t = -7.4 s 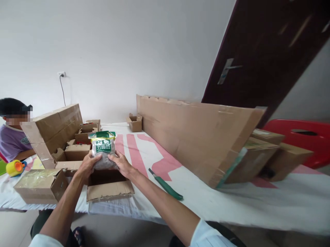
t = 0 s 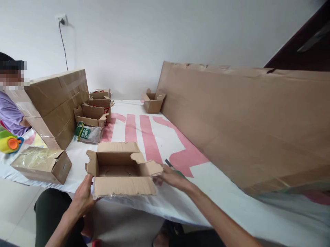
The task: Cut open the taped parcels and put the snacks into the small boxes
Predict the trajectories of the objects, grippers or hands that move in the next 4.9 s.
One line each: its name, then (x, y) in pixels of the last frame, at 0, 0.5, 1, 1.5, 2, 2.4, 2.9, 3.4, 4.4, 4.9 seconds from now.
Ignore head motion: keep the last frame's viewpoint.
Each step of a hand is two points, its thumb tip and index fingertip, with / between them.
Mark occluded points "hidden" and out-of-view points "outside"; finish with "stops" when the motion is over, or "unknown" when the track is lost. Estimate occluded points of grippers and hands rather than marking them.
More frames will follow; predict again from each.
open cardboard box: (122, 170) (87, 144) (80, 141) stops
taped cardboard parcel: (42, 165) (42, 165) (42, 165) (42, 165) (49, 172) (82, 182) (109, 177) (114, 173) (118, 170) (118, 168)
green utility knife: (174, 169) (174, 169) (174, 169) (174, 169) (174, 169) (174, 169) (174, 169) (174, 169) (184, 178) (164, 172)
right hand: (148, 170)/(145, 168) (100, 159)/(99, 153) (98, 160)/(96, 153) (120, 179)/(117, 181) (120, 180)/(118, 181) (119, 180)/(116, 175) (134, 174)/(128, 167) (139, 172)/(132, 166) (187, 184)/(188, 182) (165, 174)/(158, 177)

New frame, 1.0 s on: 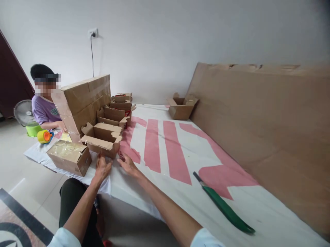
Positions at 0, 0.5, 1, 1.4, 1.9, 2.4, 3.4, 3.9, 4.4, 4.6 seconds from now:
taped cardboard parcel: (70, 157) (70, 157) (74, 161) (103, 174) (128, 175) (134, 172) (139, 169) (139, 167) (129, 169) (133, 171)
green utility knife: (223, 205) (223, 205) (223, 205) (223, 205) (223, 205) (223, 205) (218, 194) (191, 181) (175, 173) (154, 164)
right hand: (116, 159)/(115, 152) (138, 181)/(134, 182) (137, 182)/(135, 183) (137, 181)/(134, 176) (155, 178)/(147, 171) (159, 177)/(152, 170) (222, 203)/(224, 201) (192, 184)/(183, 187) (180, 175)/(174, 183) (161, 166)/(158, 168)

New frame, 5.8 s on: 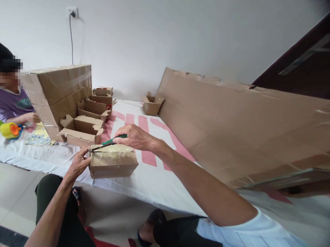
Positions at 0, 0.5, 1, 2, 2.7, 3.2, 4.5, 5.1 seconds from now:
green utility knife: (110, 141) (106, 144) (134, 141) (169, 148) (123, 143) (163, 144) (173, 175) (173, 175)
left hand: (95, 156)/(98, 151) (95, 156)/(97, 150) (93, 156)/(96, 149) (94, 156)/(97, 150) (95, 158)/(98, 150) (94, 156)/(96, 145) (105, 159)/(100, 143) (108, 161)/(102, 144)
right hand: (114, 141)/(113, 146) (108, 142)/(113, 146) (133, 140)/(135, 145) (174, 148)/(169, 152) (124, 142)/(125, 148) (167, 148)/(161, 147) (131, 161)/(132, 151) (135, 163)/(132, 151)

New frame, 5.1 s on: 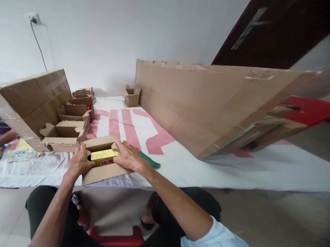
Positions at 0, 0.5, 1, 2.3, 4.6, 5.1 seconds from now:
taped cardboard parcel: (104, 161) (105, 158) (107, 160) (107, 160) (110, 155) (110, 155)
yellow snack box: (104, 157) (104, 157) (104, 157) (104, 157) (100, 118) (90, 118)
left hand: (94, 162)/(87, 147) (76, 156)/(77, 141) (93, 165)/(88, 156) (95, 169)/(88, 158) (100, 126)/(96, 126) unknown
right hand: (118, 158)/(114, 147) (130, 150)/(128, 143) (114, 159)/(115, 159) (116, 158)/(116, 153) (109, 122)/(107, 118) unknown

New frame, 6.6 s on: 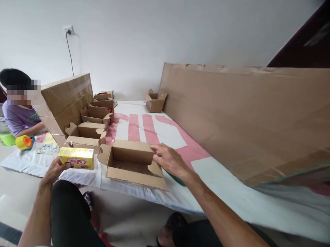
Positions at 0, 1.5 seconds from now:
yellow snack box: (77, 158) (85, 147)
left hand: (72, 164)/(72, 158) (91, 152)/(74, 146)

